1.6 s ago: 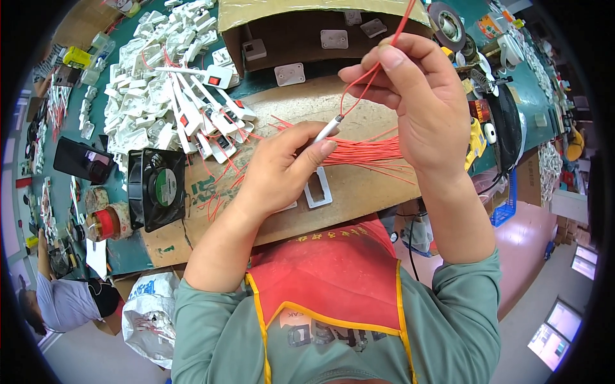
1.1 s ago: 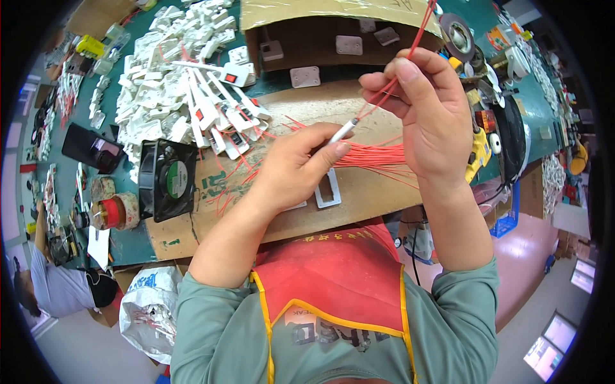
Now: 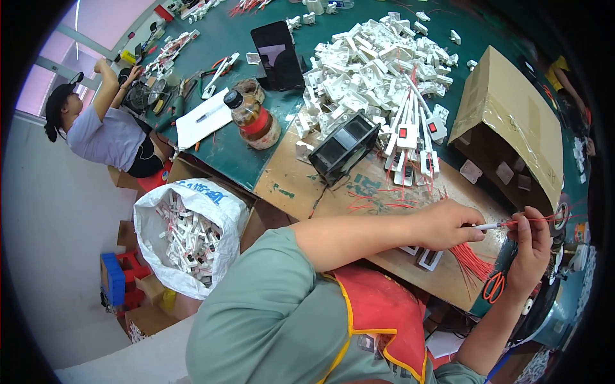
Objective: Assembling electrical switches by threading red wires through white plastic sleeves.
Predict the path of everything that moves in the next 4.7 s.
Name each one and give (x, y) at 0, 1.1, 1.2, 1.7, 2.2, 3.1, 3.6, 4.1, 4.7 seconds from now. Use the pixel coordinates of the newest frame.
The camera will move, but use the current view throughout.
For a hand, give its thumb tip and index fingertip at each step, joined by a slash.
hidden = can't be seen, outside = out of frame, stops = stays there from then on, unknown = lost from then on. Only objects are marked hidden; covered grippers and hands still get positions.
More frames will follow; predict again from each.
white switch housing with long stem: (478, 228) (481, 228) (481, 225) (483, 226) (471, 221) (476, 195) (467, 187) (457, 192) (455, 189)
pair of thin red wires: (530, 221) (534, 216) (530, 211) (520, 198) (508, 184) (469, 131) (450, 101) (460, 106) (469, 111)
left hand: (478, 238)/(480, 229) (481, 239)/(481, 231) (482, 237)/(482, 229) (483, 236)/(481, 237) (484, 215)/(484, 225) (469, 176)/(476, 175) (457, 152)/(465, 154) (461, 156)/(469, 160) (468, 163)/(476, 165)
right hand: (527, 221)/(528, 210) (521, 215)/(516, 209) (517, 212)/(509, 209) (517, 211)/(511, 204) (505, 188)/(493, 187) (442, 224)/(445, 222) (441, 238)/(440, 235) (449, 237)/(447, 235) (449, 226)/(448, 228)

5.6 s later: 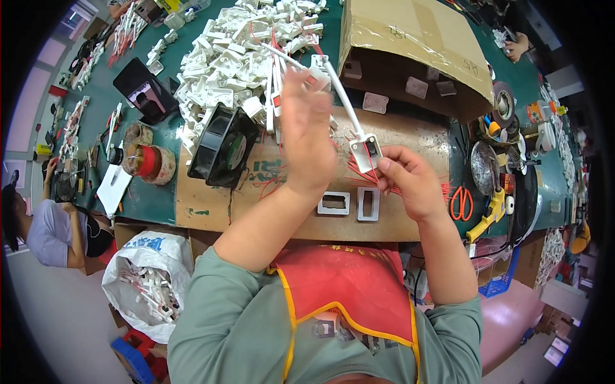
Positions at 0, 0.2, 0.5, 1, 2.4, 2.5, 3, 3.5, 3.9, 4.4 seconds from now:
white switch housing with long stem: (352, 117) (337, 94) (297, 97) (332, 92) hidden hidden hidden hidden hidden hidden
pair of thin red wires: (318, 50) (306, 34) hidden hidden hidden hidden hidden hidden hidden hidden
white switch housing with long stem: hidden hidden hidden hidden hidden hidden hidden (376, 150) (349, 133) (369, 114)
left hand: (320, 99)/(305, 70) (308, 153)/(241, 81) (322, 179)/(259, 92) (387, 154)/(388, 129) (391, 158)/(394, 136) (392, 160)/(395, 138) (388, 147)/(387, 126) (380, 128)/(378, 115) (357, 107)/(366, 95) (380, 117)/(390, 106)
right hand: (381, 160)/(373, 155) (363, 131)/(355, 130) (316, 114)/(308, 115) (354, 72)/(363, 58) (354, 16)/outside (350, 16)/outside (376, 62)/(382, 56) (387, 190)/(385, 161) (411, 186)/(415, 181) (422, 176)/(424, 176)

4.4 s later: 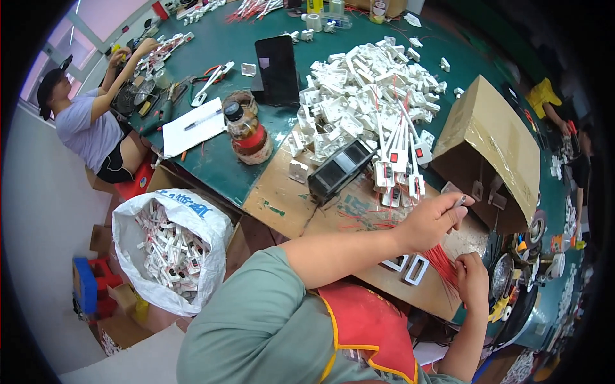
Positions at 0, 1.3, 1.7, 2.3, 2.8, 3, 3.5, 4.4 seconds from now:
white switch housing with long stem: (455, 204) (457, 207) (457, 208) (456, 218) (459, 226) (457, 216) stops
pair of thin red wires: hidden hidden hidden hidden (463, 249) (464, 243) (459, 240) (480, 231)
left hand: (463, 211)/(470, 205) (465, 214)/(469, 208) (464, 214)/(469, 208) (468, 226)/(467, 221) (467, 239)/(464, 236) (468, 229)/(464, 230) (465, 218)/(464, 221) (469, 224)/(470, 219)
right hand: (459, 264)/(460, 265) (461, 265)/(464, 264) (462, 265)/(464, 264) (481, 259)/(477, 262) (465, 255)/(462, 254) (463, 258)/(461, 255) (454, 263)/(455, 261) (485, 235)/(484, 231)

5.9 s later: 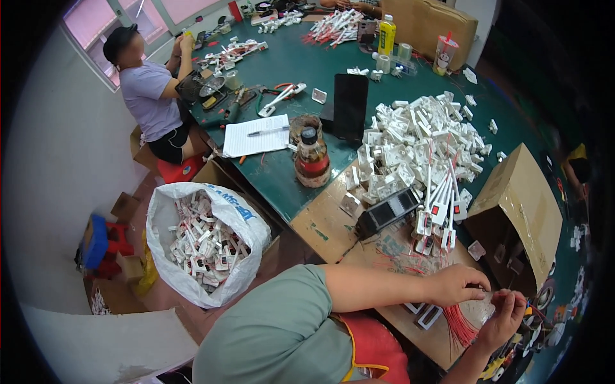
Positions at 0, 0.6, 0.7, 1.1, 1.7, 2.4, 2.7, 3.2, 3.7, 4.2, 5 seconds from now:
white switch housing with long stem: (473, 287) (471, 287) (470, 287) (468, 288) (474, 286) (471, 289) (471, 288) (464, 289) (463, 289) (461, 286) (458, 282)
pair of thin red wires: (506, 298) (519, 289) (520, 292) (517, 293) (508, 294) (518, 296) (515, 297) (507, 300) (504, 299) (504, 304) (504, 263)
left hand: (480, 298)/(485, 289) (475, 295)/(478, 287) (474, 297)/(477, 290) (470, 295)/(473, 287) (478, 294)/(482, 288) (478, 300)/(484, 290) (478, 297)/(481, 291) (477, 299)/(479, 293) (478, 299)/(480, 293) (479, 300)/(482, 295) (480, 277)/(480, 271)
right hand: (513, 295)/(510, 293) (501, 287)/(503, 282) (500, 289)/(502, 283) (496, 289)/(499, 284) (498, 294)/(500, 291) (491, 294)/(493, 290) (487, 296)/(489, 291) (508, 302)/(508, 293) (504, 300)/(507, 290) (505, 300)/(506, 293) (501, 263)/(499, 262)

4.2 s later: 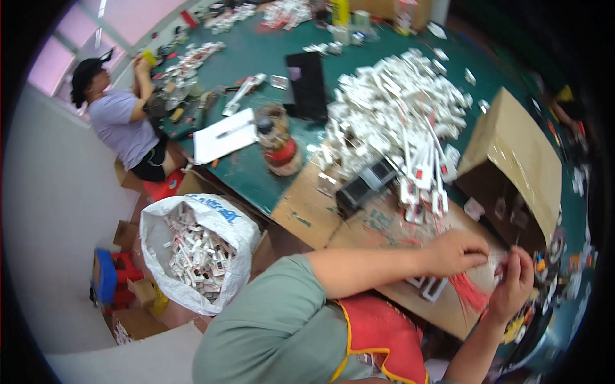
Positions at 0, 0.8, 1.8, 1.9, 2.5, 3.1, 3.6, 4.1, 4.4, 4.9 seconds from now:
white switch housing with long stem: (459, 250) (457, 247) (448, 220) (449, 219) (445, 220) (448, 214) (436, 178) (447, 192) stops
pair of thin red wires: (509, 259) (500, 216) (447, 159) (443, 152) (435, 151) (434, 147) hidden hidden hidden hidden
left hand: (480, 261)/(483, 254) (476, 236)/(475, 229) (445, 177)/(448, 180) (446, 178)/(449, 182) (435, 170)/(441, 176) (445, 187)/(431, 152) (453, 300)/(481, 248) (453, 250)/(442, 166) (466, 259)/(474, 197) (448, 308)/(463, 294)
right hand: (510, 255)/(510, 247) (497, 217)/(494, 216) (431, 262)/(436, 259) (434, 259)/(438, 257) (434, 267)/(437, 265) (458, 253)/(452, 247) (445, 194)/(435, 197) (486, 236)/(486, 229) (470, 277)/(473, 271) (453, 238)/(462, 214)

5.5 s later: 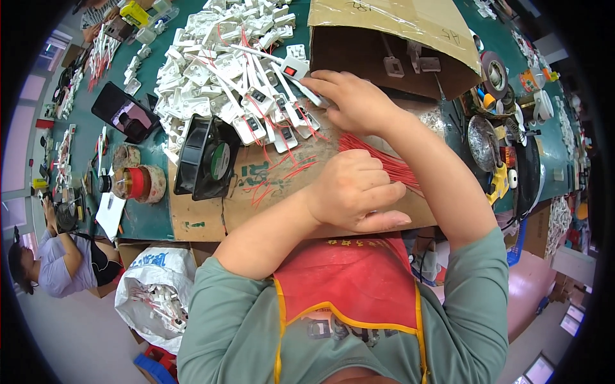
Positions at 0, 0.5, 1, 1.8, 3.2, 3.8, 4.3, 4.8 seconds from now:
open cardboard box: (392, 36) (392, 36) (392, 36) (392, 36) (384, 15) (370, 1) (552, 207) (558, 310)
left hand: (400, 218)/(401, 192) (401, 220)/(404, 194) (403, 224)/(406, 197) (402, 227)/(408, 199) (359, 98)/(361, 84) (386, 32)/(382, 9) (390, 165)/(409, 133) (386, 164)/(390, 147)
right hand: (331, 110)/(306, 85) (313, 133)/(289, 109) (293, 135)/(278, 111) (285, 133)/(268, 105) (466, 23)/(460, 9) (479, 6)/outside unknown

